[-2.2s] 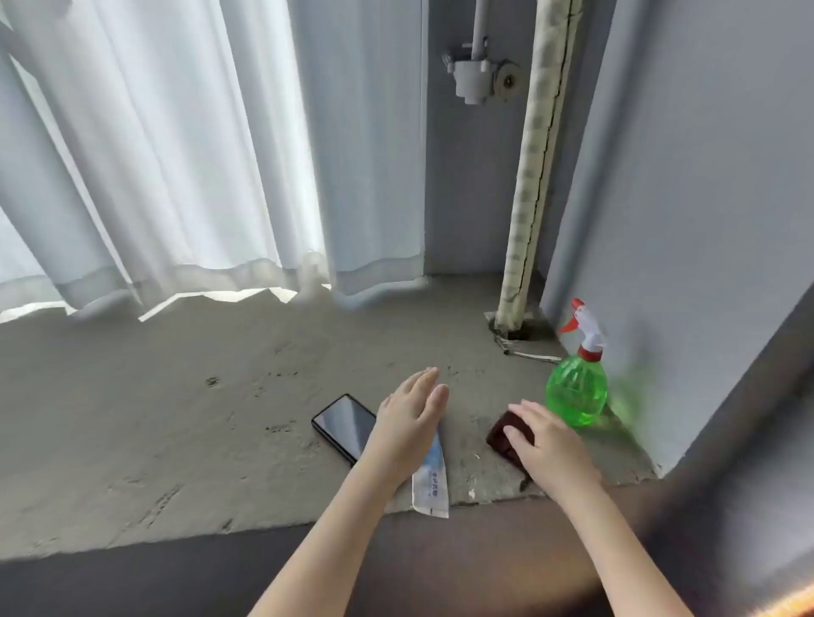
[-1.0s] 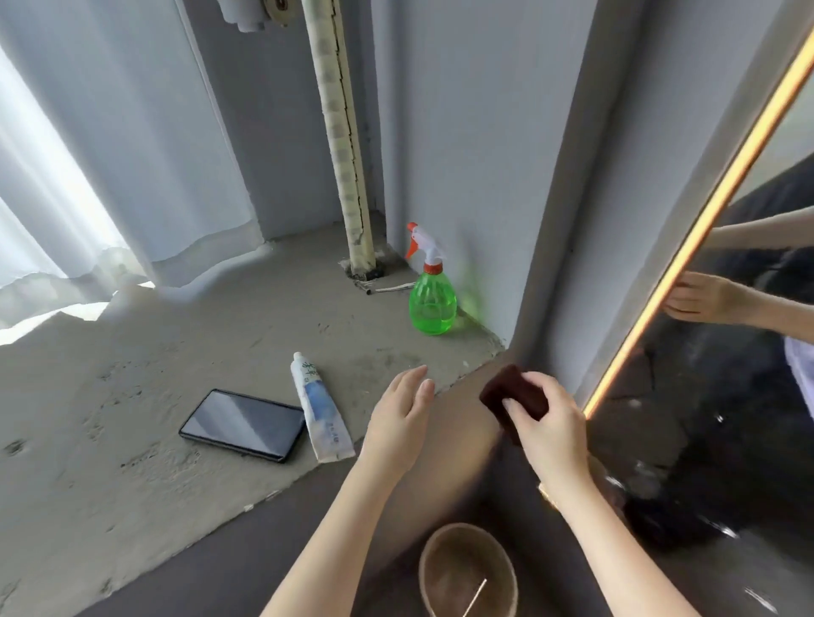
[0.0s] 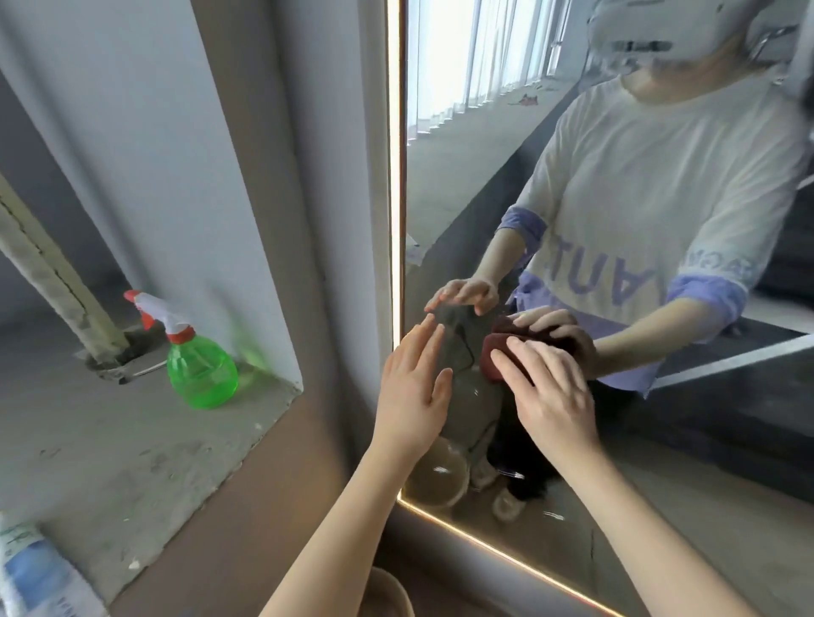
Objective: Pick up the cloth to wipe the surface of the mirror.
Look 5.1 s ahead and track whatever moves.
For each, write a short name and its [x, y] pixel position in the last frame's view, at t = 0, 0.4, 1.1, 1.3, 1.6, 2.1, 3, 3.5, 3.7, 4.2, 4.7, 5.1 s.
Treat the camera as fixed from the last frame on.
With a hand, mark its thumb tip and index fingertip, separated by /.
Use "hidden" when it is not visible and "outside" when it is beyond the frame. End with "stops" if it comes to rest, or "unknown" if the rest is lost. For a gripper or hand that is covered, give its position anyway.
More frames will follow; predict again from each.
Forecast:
dark red cloth: [504, 357] [495, 362] [526, 296] [616, 269] [583, 279] [635, 266] [592, 266] [642, 232] [552, 296] [587, 282] [511, 334] [499, 370]
left hand: [446, 368]/[441, 325] [455, 365]/[454, 320] [467, 308]/[464, 260] [474, 307]/[464, 260] [472, 309]/[466, 262] [492, 272]/[491, 222] [497, 272]/[497, 224] [498, 270]/[498, 221] [498, 271]/[500, 222] [500, 272]/[499, 226] [484, 303]/[486, 259] [483, 305]/[485, 260]
right hand: [528, 362]/[506, 344] [517, 365]/[498, 344] [537, 300]/[537, 269] [622, 273]/[650, 236] [596, 286]/[614, 250] [636, 265]/[674, 240] [608, 271]/[626, 235] [644, 240]/[682, 205] [570, 301]/[568, 266] [603, 289]/[615, 261] [527, 343]/[535, 320] [524, 368]/[510, 350]

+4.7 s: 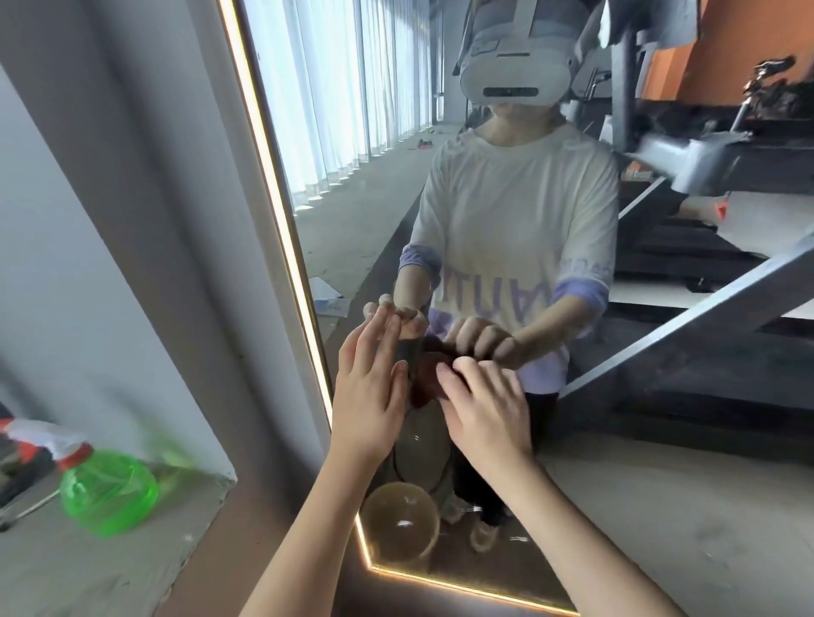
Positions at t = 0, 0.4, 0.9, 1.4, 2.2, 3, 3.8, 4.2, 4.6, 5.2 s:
dark red cloth: [431, 378] [428, 415] [455, 386] [506, 344] [475, 277] [489, 348] [528, 387] [567, 357] [554, 328] [576, 323]
left hand: [398, 355]/[393, 313] [398, 357]/[393, 314] [397, 360]/[391, 313] [400, 357]/[394, 315] [412, 339]/[409, 295] [417, 338]/[407, 296] [427, 367]/[416, 325] [429, 364]/[419, 324] [454, 365]/[452, 323] [457, 366]/[451, 324]
right hand: [447, 383]/[449, 360] [450, 407]/[435, 393] [474, 390]/[466, 366] [509, 348]/[533, 319] [481, 276]/[502, 244] [497, 361]/[508, 327] [528, 388]/[553, 376] [561, 356]/[591, 344] [554, 330]/[572, 319] [583, 328]/[606, 309]

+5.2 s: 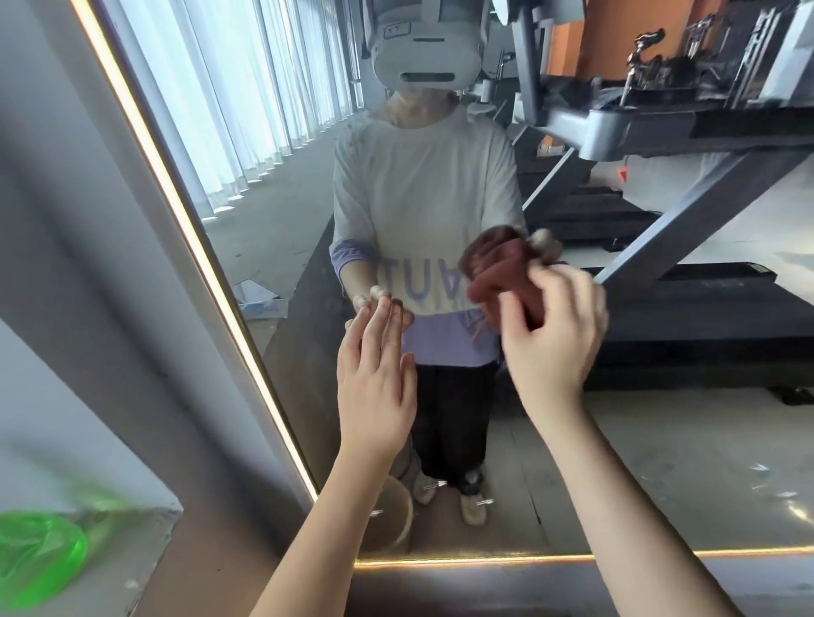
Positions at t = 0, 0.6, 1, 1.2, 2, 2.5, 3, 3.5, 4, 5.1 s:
dark red cloth: [506, 288] [489, 355] [507, 357] [536, 334] [506, 312] [582, 337] [548, 350] [564, 293] [606, 315] [517, 402]
left hand: [400, 347]/[389, 306] [433, 345]/[424, 302] [434, 347]/[420, 306] [438, 347]/[418, 305] [458, 332]/[439, 289] [459, 330]/[439, 288] [458, 330]/[438, 288] [462, 328]/[445, 286] [497, 318]/[480, 271] [472, 336]/[474, 290]
right hand: [513, 291]/[531, 270] [493, 357]/[501, 337] [518, 360]/[526, 342] [536, 342]/[551, 324] [521, 314]/[524, 279] [584, 341]/[603, 316] [554, 352]/[568, 326] [576, 288]/[591, 261] [607, 313]/[633, 292] [517, 400]/[539, 386]

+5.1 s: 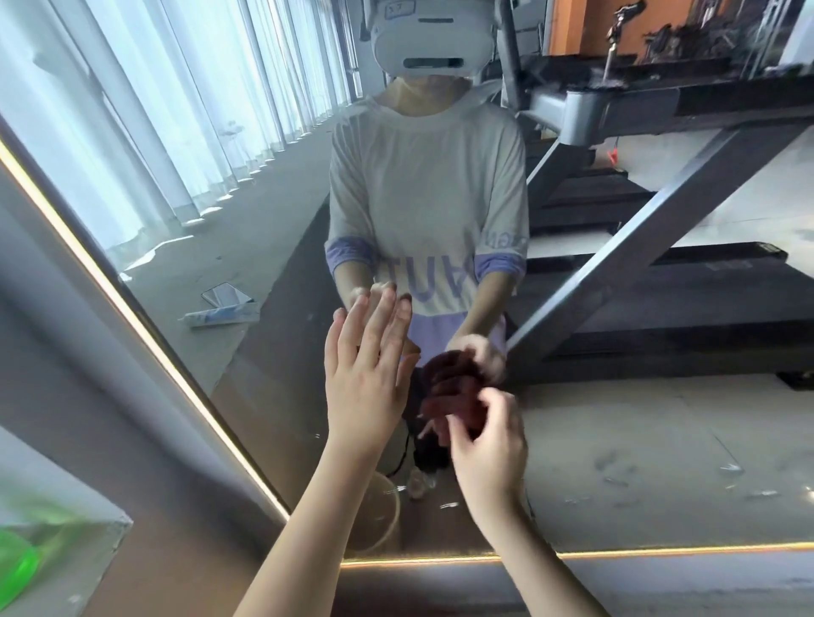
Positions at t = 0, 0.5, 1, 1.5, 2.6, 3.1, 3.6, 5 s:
dark red cloth: [454, 410] [481, 375] [537, 314] [491, 313] [511, 390] [533, 388] [581, 327] [625, 333]
left hand: [405, 343]/[397, 297] [404, 344]/[396, 300] [402, 338]/[395, 298] [431, 331]/[423, 285] [441, 337]/[427, 292] [441, 338]/[429, 293] [441, 338]/[434, 298] [486, 331]/[480, 287]
right hand: [454, 408]/[477, 392] [485, 369]/[505, 353] [535, 315]/[564, 297] [509, 304]/[518, 285] [521, 387]/[532, 371] [539, 385]/[555, 369] [584, 325]/[610, 304] [628, 330]/[658, 300]

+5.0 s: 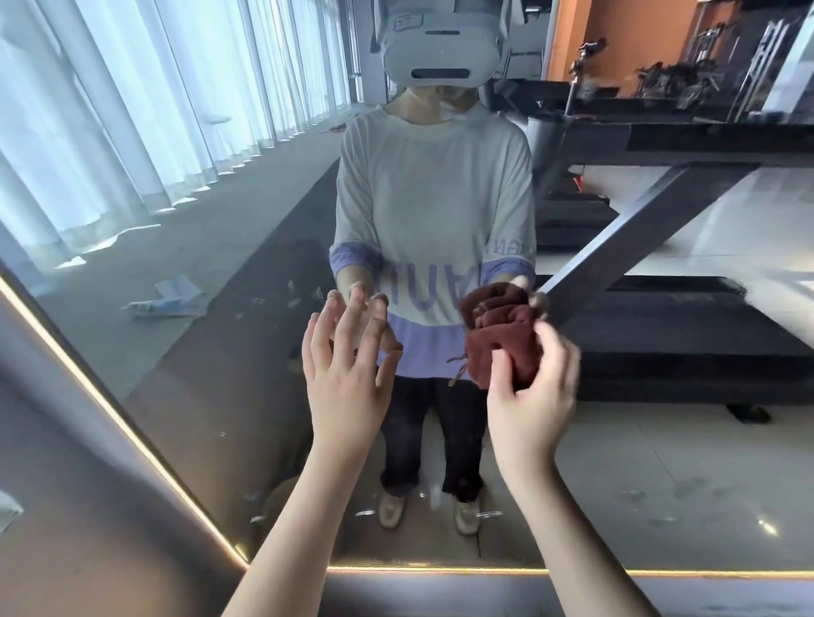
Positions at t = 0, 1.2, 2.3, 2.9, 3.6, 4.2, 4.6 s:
dark red cloth: [501, 352] [313, 293] [372, 308] [465, 339] [486, 311] [482, 375] [474, 397]
left hand: [383, 341]/[371, 298] [275, 351]/[198, 305] [300, 347]/[246, 294] [324, 336]/[291, 298] [385, 337]/[367, 292] [407, 344]/[389, 290] [426, 340]/[424, 291]
right hand: [503, 350]/[531, 323] [322, 287]/[332, 263] [384, 308]/[396, 281] [467, 339]/[488, 320] [499, 311]/[514, 283] [489, 370]/[505, 353] [479, 393]/[493, 375]

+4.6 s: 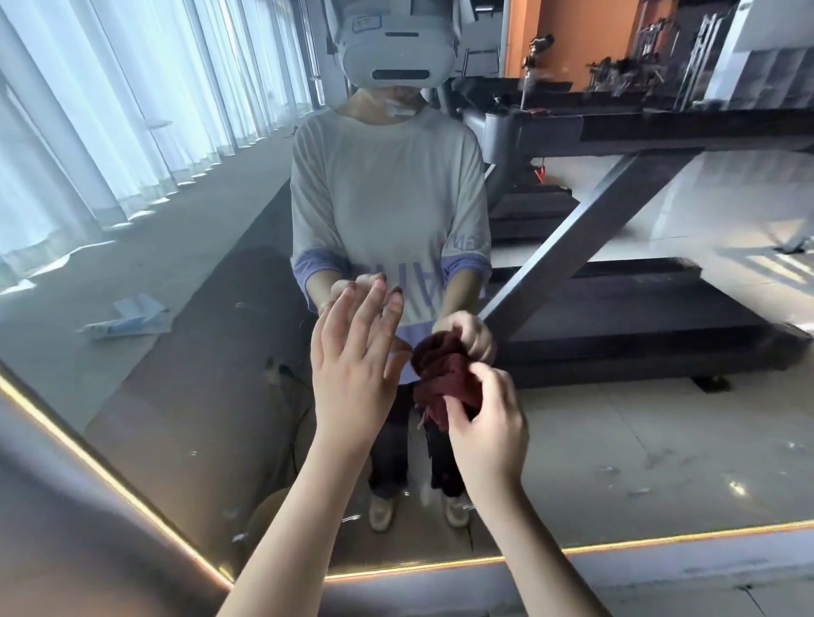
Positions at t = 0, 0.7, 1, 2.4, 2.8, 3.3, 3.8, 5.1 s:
dark red cloth: [448, 391] [472, 378] [497, 363] [546, 372] [516, 406] [500, 362] [569, 297] [541, 400]
left hand: [395, 339]/[388, 290] [389, 342]/[387, 290] [389, 339]/[384, 290] [416, 335]/[416, 282] [415, 338]/[416, 281] [417, 336]/[417, 281] [467, 331]/[465, 270] [463, 331]/[466, 275]
right hand: [451, 387]/[465, 368] [479, 379]/[495, 356] [503, 361]/[514, 352] [551, 375]/[563, 364] [515, 415]/[539, 393] [508, 358]/[519, 341] [577, 297]/[601, 274] [539, 400]/[560, 378]

